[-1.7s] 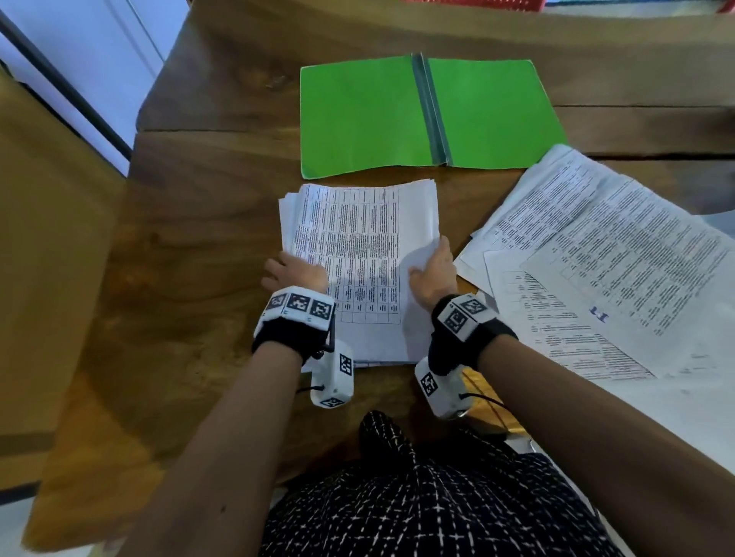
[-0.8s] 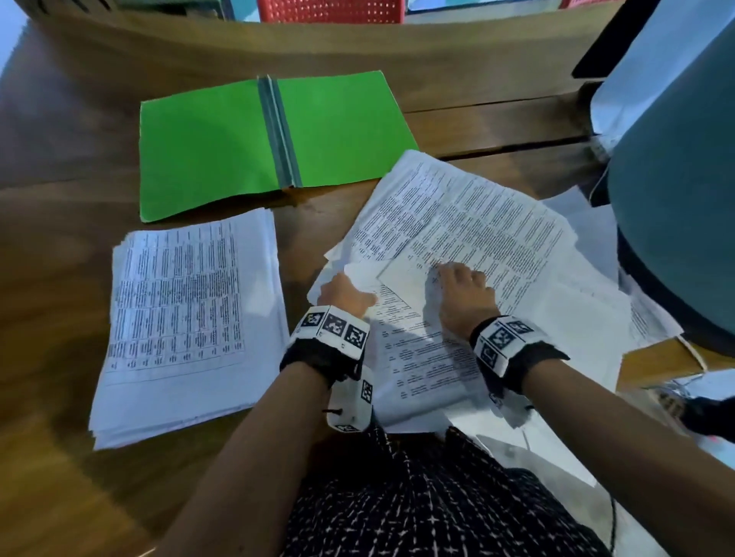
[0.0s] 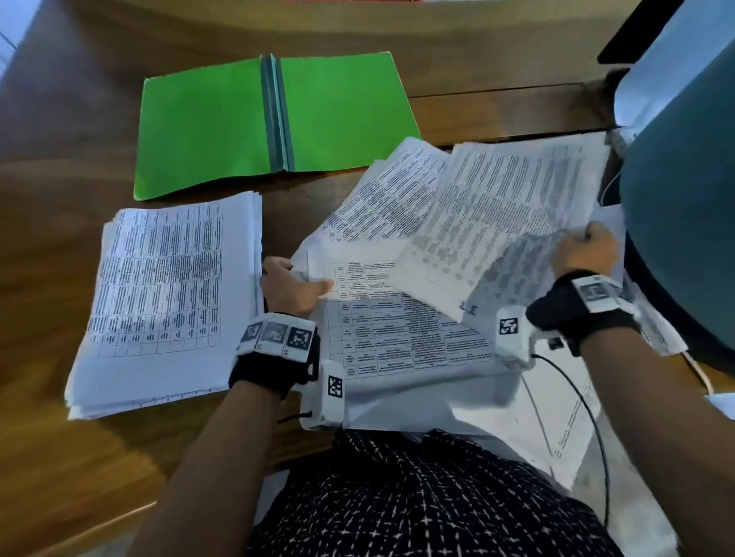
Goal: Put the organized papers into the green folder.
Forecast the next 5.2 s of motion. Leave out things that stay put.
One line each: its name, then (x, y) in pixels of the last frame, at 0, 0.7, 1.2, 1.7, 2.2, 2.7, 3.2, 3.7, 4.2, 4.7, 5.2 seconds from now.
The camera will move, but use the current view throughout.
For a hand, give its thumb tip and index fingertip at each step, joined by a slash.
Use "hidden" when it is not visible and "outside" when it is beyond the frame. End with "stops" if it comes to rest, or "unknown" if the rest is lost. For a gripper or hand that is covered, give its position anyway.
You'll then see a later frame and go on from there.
bunch of printed sheets: (459, 253) (403, 253) (430, 237) (465, 240) (425, 275) (456, 247) (444, 241) (430, 244) (433, 243) (406, 160) outside
left hand: (328, 278)/(291, 266) (334, 230)/(312, 214) (350, 247)/(349, 255) (330, 254)/(333, 236) (340, 278)/(344, 280) (228, 119)/(214, 130) (346, 99)/(362, 94) (336, 248)/(362, 236) (311, 229)/(308, 220) (379, 87)/(372, 96) (348, 29)/(314, 14)
right hand: (578, 241)/(570, 248) (465, 227)/(459, 211) (474, 252)/(491, 255) (550, 226)/(551, 232) (470, 278)/(468, 274) (509, 260)/(519, 257) (496, 236)/(493, 234) (487, 251)/(487, 238) (496, 241)/(504, 241) (459, 131)/(446, 124) (526, 19)/outside

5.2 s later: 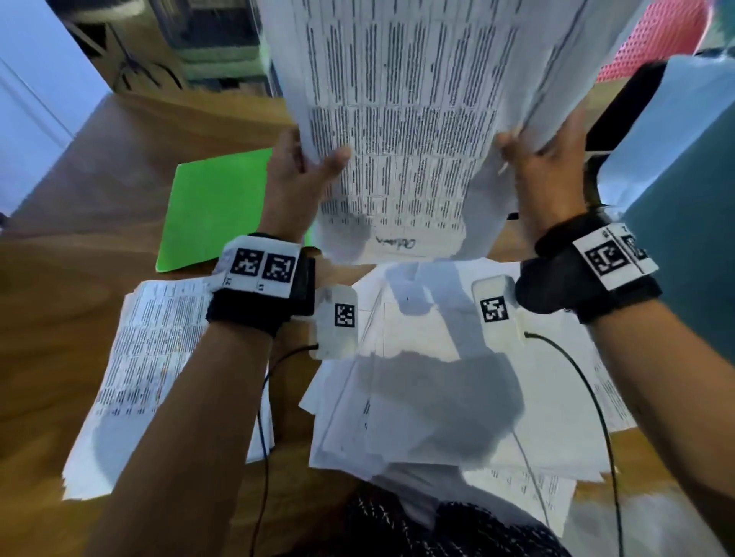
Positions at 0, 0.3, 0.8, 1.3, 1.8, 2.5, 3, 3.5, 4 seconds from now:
bunch of printed sheets: (413, 121) (408, 190) (396, 205) (385, 281) (370, 299) (209, 308) (189, 366) (193, 374) (193, 374)
bunch of printed sheets: (448, 379) (448, 379) (448, 379) (448, 379) (448, 379) (448, 379) (448, 379) (448, 379) (428, 396)
left hand: (353, 149)/(326, 136) (353, 192)/(332, 173) (341, 184)/(322, 170) (337, 267)/(328, 267) (330, 260)/(338, 253) (149, 285)/(159, 283) (148, 366)/(120, 362) (166, 350)/(122, 330) (369, 363)/(359, 380)
right hand: (503, 142)/(536, 99) (481, 208)/(523, 158) (478, 212)/(517, 177) (445, 273)/(447, 261) (375, 237)/(350, 214) (268, 320)/(267, 307) (245, 392)/(249, 364) (274, 360)/(292, 345) (457, 375)/(476, 342)

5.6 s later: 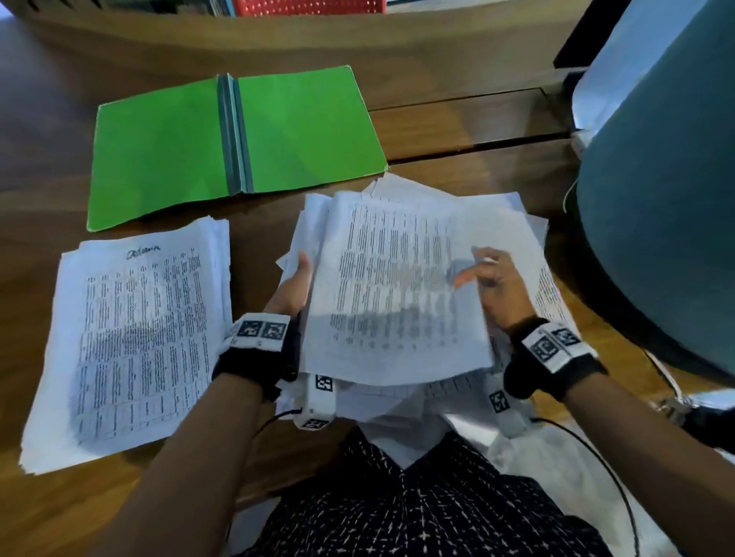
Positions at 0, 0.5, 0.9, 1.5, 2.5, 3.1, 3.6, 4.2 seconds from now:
bunch of printed sheets: (396, 287) (329, 274) (333, 281) (349, 291) (251, 74) (275, 214) (172, 130) (132, 335)
left hand: (315, 252)/(329, 280) (272, 266)/(254, 278) (288, 288)/(273, 301) (301, 267)/(299, 299) (195, 122)/(100, 63) (242, 182)/(235, 162) (109, 134)/(111, 141) (43, 321)/(49, 326)
right hand: (460, 279)/(440, 271) (439, 308)/(433, 255) (494, 136)/(484, 143) (406, 300)/(422, 276) (413, 123)/(441, 64) (407, 183)/(433, 113) (324, 189)/(321, 165) (213, 338)/(233, 303)

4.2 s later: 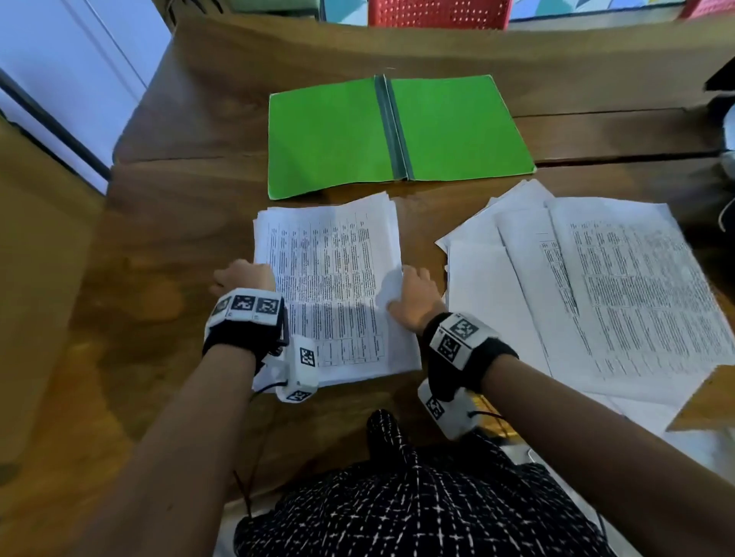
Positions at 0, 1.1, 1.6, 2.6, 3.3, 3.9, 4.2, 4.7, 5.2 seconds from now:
bunch of loose printed sheets: (580, 293) (626, 287) (628, 286) (728, 215) (583, 253) (583, 266) (621, 217) (608, 255) (607, 251)
left hand: (253, 267)/(246, 274) (481, 302)/(446, 276) (490, 298)/(447, 264) (601, 200)/(602, 214) (456, 255)/(423, 261) (493, 260)/(453, 249) (466, 242)/(444, 254) (483, 250)/(484, 247) (465, 204)/(457, 215)
right hand: (392, 301)/(403, 274) (632, 293)/(623, 281) (559, 316)/(571, 276) (641, 202)/(577, 223) (623, 264)/(611, 261) (578, 283)/(588, 273) (653, 210)/(650, 217) (605, 280)/(589, 278) (549, 278)/(545, 246)

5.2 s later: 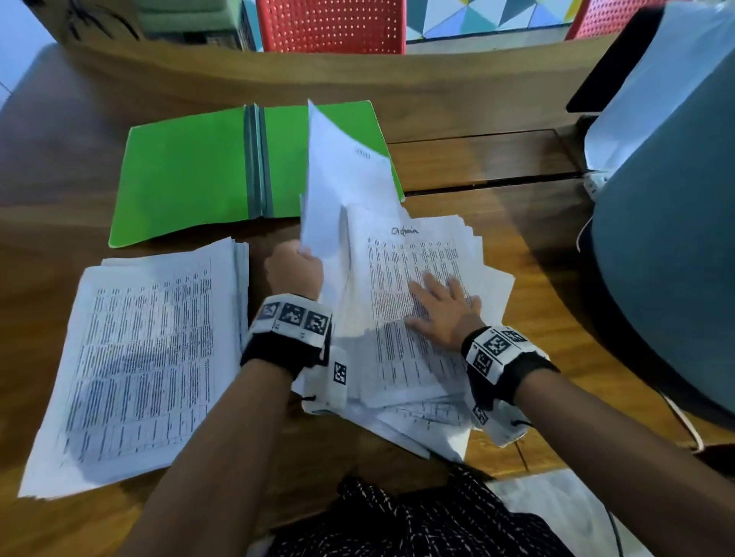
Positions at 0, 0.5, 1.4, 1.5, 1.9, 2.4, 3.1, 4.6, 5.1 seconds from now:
bunch of loose printed sheets: (408, 304) (405, 306) (408, 296) (411, 314) (408, 304) (418, 240) (423, 214) (381, 174) (387, 229)
left hand: (297, 249)/(298, 258) (362, 245)/(366, 252) (318, 219)/(322, 242) (279, 172)/(282, 184) (291, 157)/(293, 153) (341, 172)/(360, 215) (381, 300)/(323, 296) (314, 216)/(307, 206) (311, 128)/(247, 94)
right hand: (405, 318)/(407, 280) (413, 201)/(404, 210) (466, 274)/(462, 280) (466, 274)/(467, 280) (386, 234)/(409, 181) (475, 246)/(471, 244) (499, 231)/(489, 219) (465, 233)/(464, 198) (482, 207)/(549, 127)

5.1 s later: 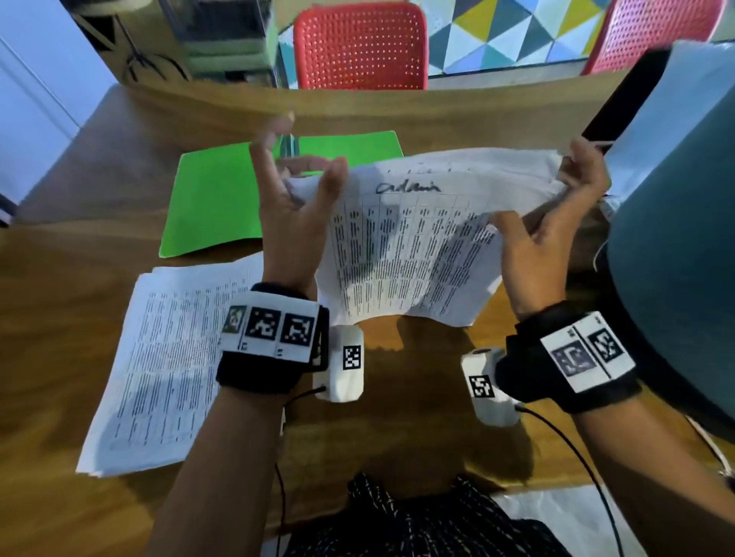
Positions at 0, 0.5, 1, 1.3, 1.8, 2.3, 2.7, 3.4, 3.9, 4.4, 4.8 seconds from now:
stack of printed papers: (167, 362) (167, 362) (167, 362) (167, 362) (167, 362) (167, 362) (167, 362) (256, 341) (322, 188) (335, 238) (343, 219)
bunch of loose printed sheets: (413, 239) (407, 224) (409, 218) (410, 203) (397, 226) (316, 178) (195, 299) (245, 339) (316, 187) (332, 242) (339, 222)
left hand: (354, 153)/(302, 126) (354, 203)/(347, 191) (366, 209)/(354, 191) (359, 159)/(327, 150) (342, 188)/(328, 179) (258, 168)/(248, 172) (119, 274)/(121, 285) (190, 328)/(181, 325) (245, 179)/(228, 157) (229, 156)/(229, 133) (284, 190)/(259, 171)
right hand: (498, 222)/(557, 154) (490, 225)/(485, 193) (472, 228)/(486, 199) (502, 192)/(544, 152) (482, 210)/(514, 173) (392, 207)/(400, 200) (254, 332)/(272, 337) (294, 345)/(301, 332) (397, 217)/(426, 170) (408, 184)/(427, 125) (401, 188)/(417, 171)

